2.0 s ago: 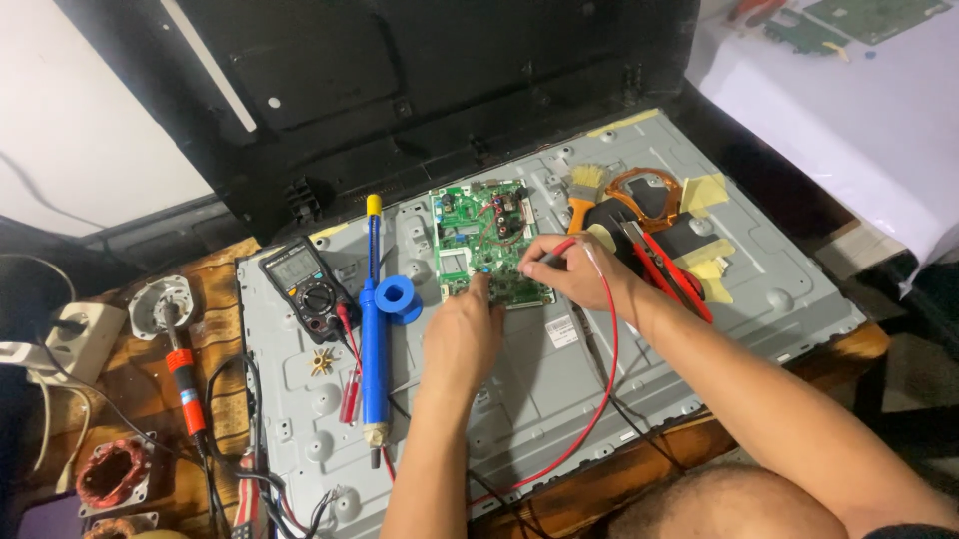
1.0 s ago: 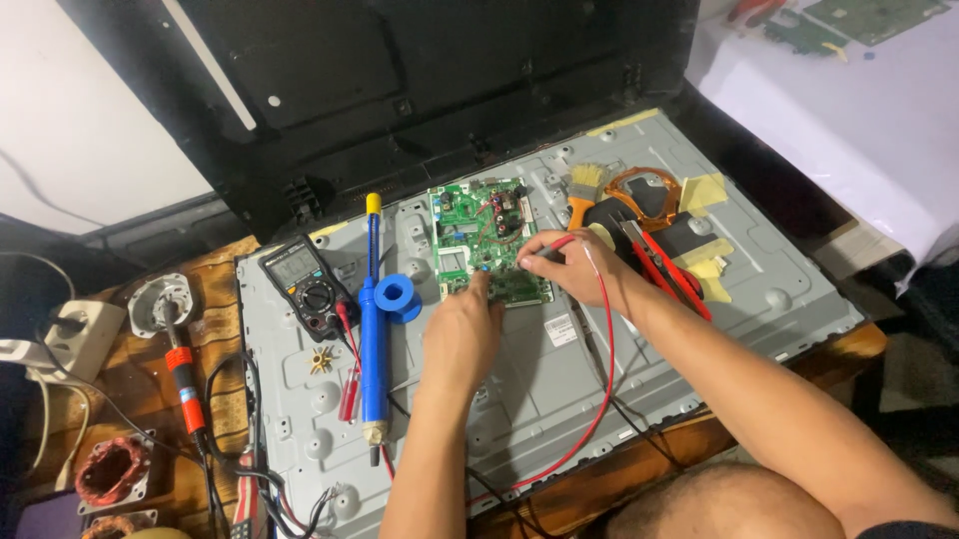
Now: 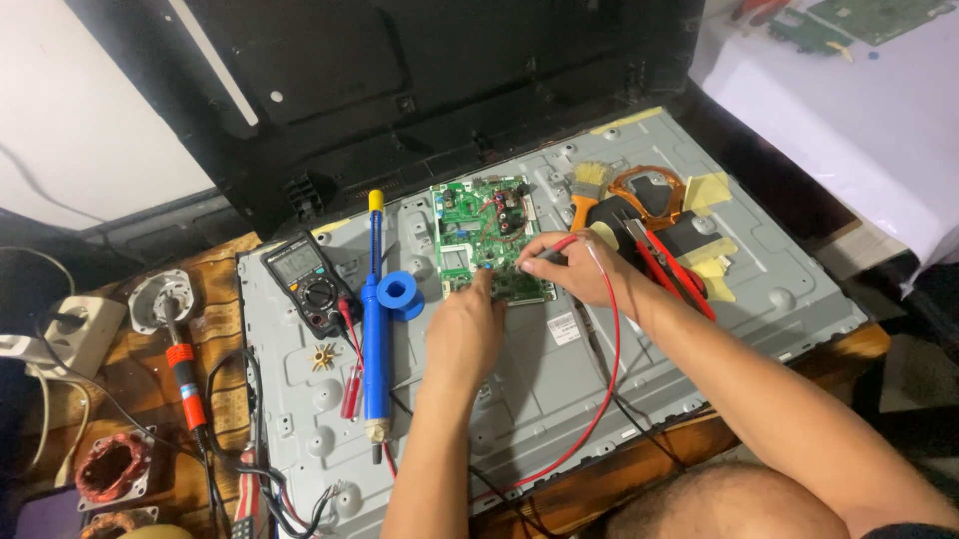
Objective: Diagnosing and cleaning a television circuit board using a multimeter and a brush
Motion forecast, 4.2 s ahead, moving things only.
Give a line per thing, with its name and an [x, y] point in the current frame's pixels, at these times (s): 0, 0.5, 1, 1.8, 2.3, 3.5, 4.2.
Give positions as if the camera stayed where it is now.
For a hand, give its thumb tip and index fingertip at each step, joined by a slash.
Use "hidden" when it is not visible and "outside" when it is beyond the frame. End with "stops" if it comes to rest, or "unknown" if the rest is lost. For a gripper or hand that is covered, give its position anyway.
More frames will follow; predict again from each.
red multimeter probe: [553, 249] [555, 249] [555, 253] [553, 253] [550, 256] [522, 248] [528, 245]

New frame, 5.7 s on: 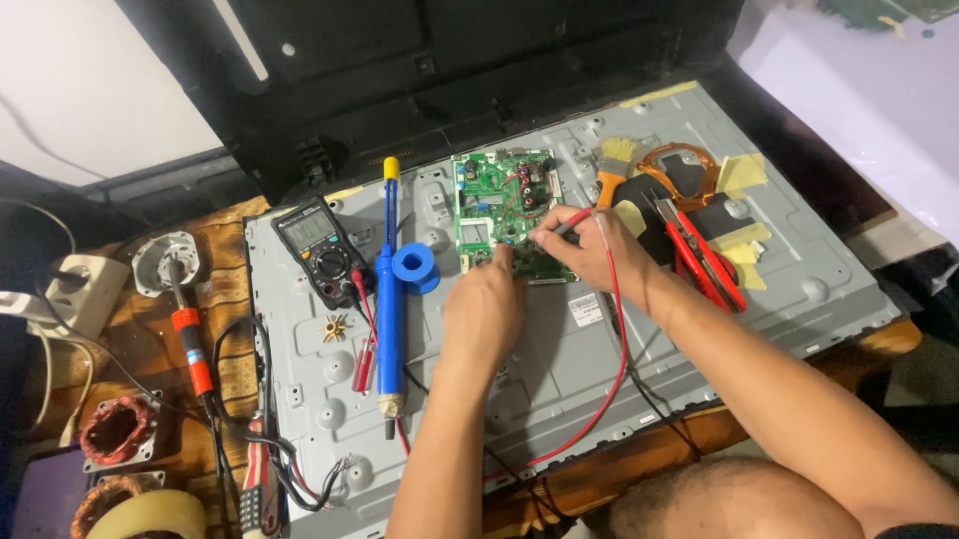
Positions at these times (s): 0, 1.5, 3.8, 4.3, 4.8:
orange-handled flat paintbrush: [611, 171] [611, 171] [589, 219] [614, 224] [661, 176]
right hand: [540, 238]/[538, 241] [540, 238]/[538, 243] [582, 208]/[587, 213] [633, 240]/[621, 227] [634, 255]/[643, 204]

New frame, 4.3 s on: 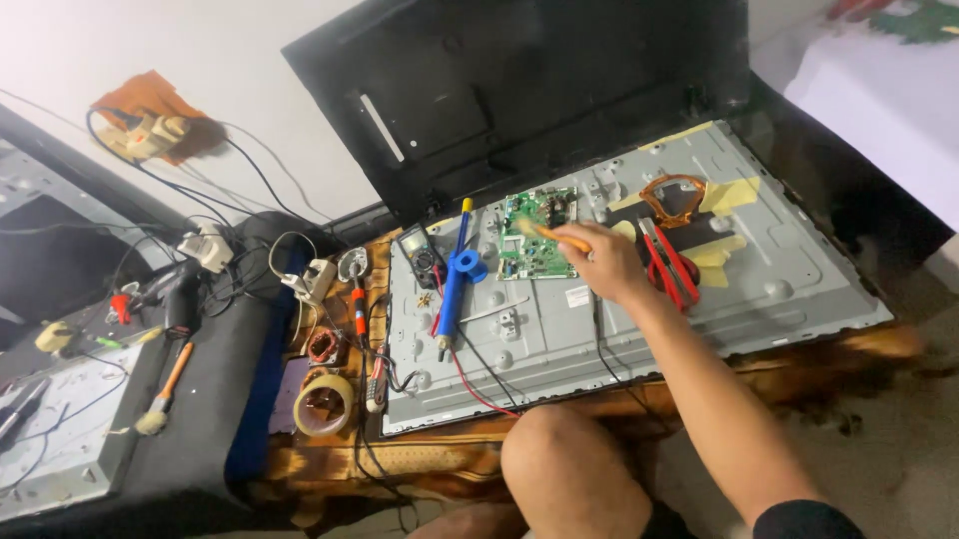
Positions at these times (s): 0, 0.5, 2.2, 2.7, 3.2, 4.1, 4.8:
red multimeter probe: hidden hidden hidden hidden [745, 420] [565, 220] [571, 275]
black multimeter probe: [596, 310] [596, 310] [499, 354] [442, 377] [408, 357] [467, 295] [499, 301]
orange-handled flat paintbrush: [551, 234] [607, 218] [606, 235] stops
right hand: [565, 243]/[558, 236] [588, 256]/[600, 223] unknown

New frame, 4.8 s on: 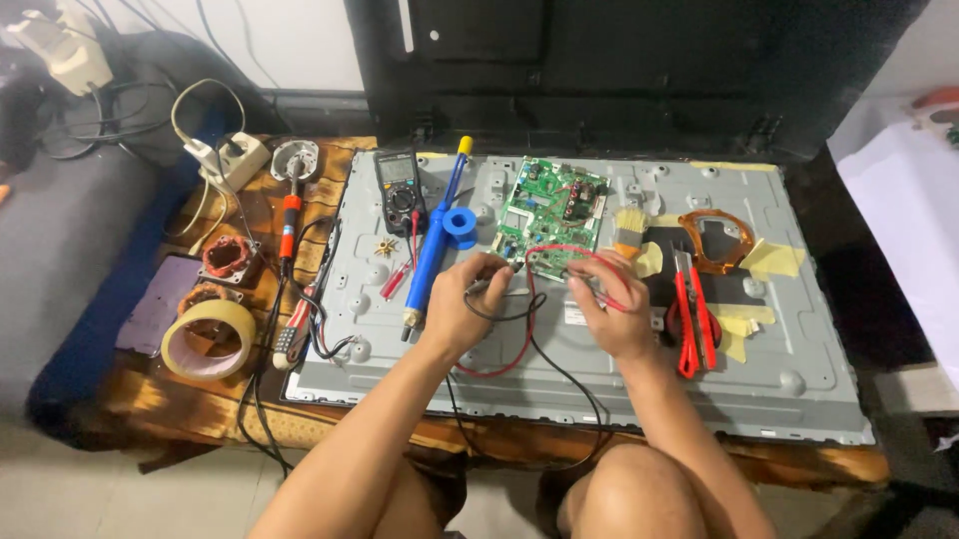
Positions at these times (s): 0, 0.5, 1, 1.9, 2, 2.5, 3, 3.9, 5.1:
red multimeter probe: [602, 296] [584, 292] [580, 296] [579, 295] [578, 295] [578, 295] [575, 294] [615, 288] [614, 272]
right hand: [567, 278]/[568, 268] [557, 280]/[559, 272] [551, 285]/[551, 278] [551, 285]/[551, 279] [551, 286]/[550, 279] [550, 287]/[548, 278] [549, 286]/[548, 278] [591, 262]/[587, 260] [596, 257]/[596, 255]

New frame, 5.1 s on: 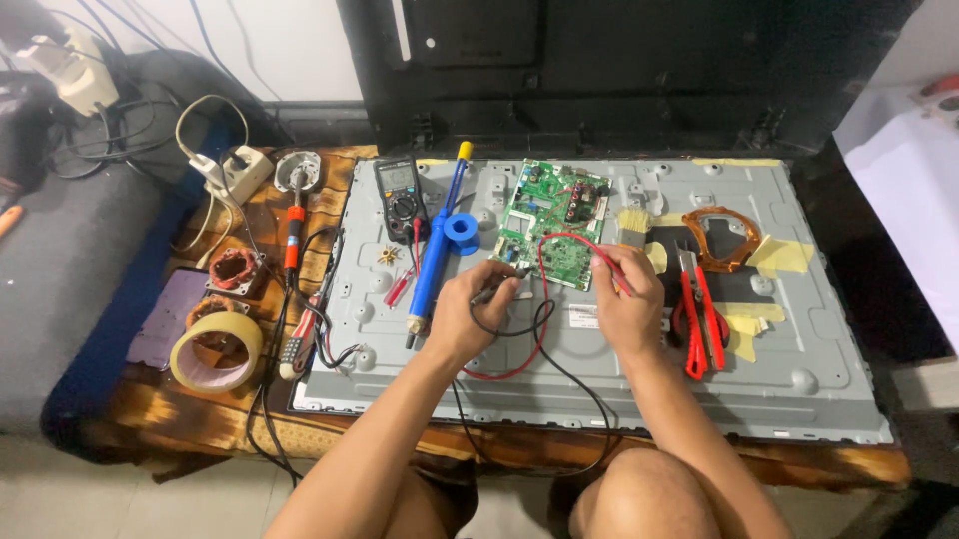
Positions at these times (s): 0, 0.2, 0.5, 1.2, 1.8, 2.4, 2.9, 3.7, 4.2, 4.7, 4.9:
red multimeter probe: [616, 273] [614, 272] [615, 274] [623, 284] [626, 285] stops
right hand: [597, 258]/[597, 256] [594, 261]/[596, 255] [596, 259]/[598, 253] [598, 262]/[596, 263] [610, 260]/[600, 279] [609, 260]/[600, 279] [610, 260]/[600, 279] [607, 263]/[599, 282] [612, 263]/[605, 283] stops

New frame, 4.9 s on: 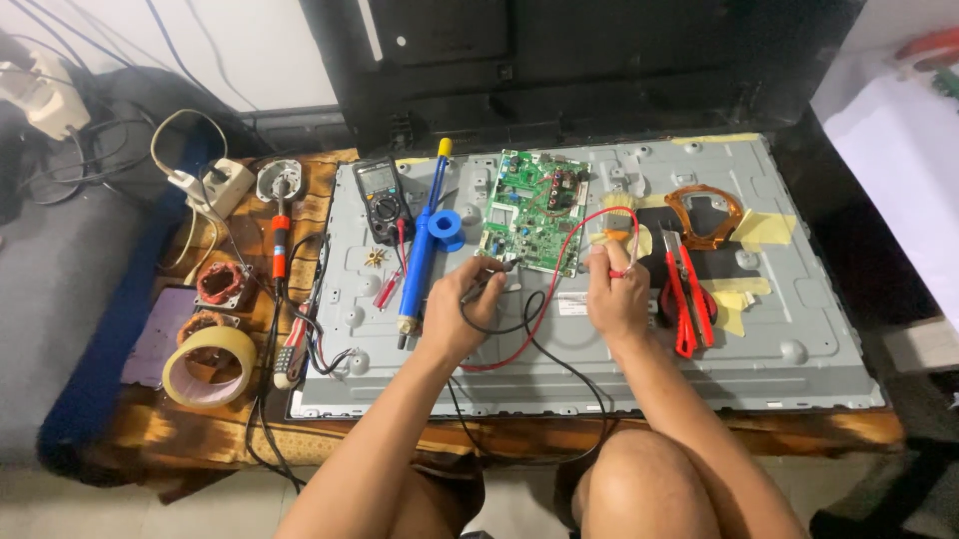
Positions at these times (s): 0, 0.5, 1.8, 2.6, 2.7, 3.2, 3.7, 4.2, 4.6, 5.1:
black multimeter probe: [477, 287] [477, 287] [525, 294] stops
left hand: [506, 279]/[504, 269] [505, 277]/[503, 268] [547, 290]/[547, 273] stops

